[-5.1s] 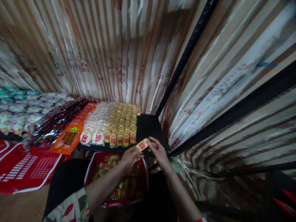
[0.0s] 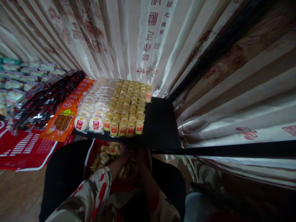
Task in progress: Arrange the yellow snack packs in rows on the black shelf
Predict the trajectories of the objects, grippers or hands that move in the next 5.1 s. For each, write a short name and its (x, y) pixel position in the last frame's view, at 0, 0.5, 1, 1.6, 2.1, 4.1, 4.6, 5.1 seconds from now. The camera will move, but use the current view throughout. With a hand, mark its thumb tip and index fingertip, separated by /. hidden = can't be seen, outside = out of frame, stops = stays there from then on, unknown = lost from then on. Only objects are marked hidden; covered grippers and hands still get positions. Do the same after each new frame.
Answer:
yellow snack pack with red label: hidden hidden (126, 163) (131, 167) (147, 161) (150, 98) stops

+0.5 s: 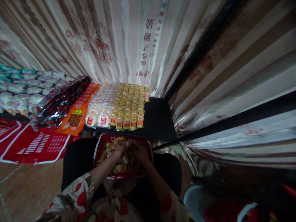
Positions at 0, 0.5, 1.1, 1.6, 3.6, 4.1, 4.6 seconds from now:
yellow snack pack with red label: hidden (131, 149) (136, 150) (148, 143) (148, 98) stops
right hand: (136, 149)/(131, 143) (137, 153)/(133, 145) (143, 151)/(139, 144) (152, 145)/(149, 140) (150, 104)/(148, 99) unknown

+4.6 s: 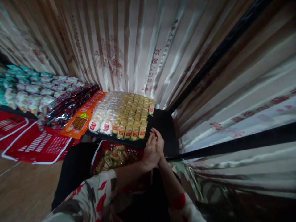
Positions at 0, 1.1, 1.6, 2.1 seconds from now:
left hand: (157, 144)/(156, 136) (117, 148)/(118, 147) unknown

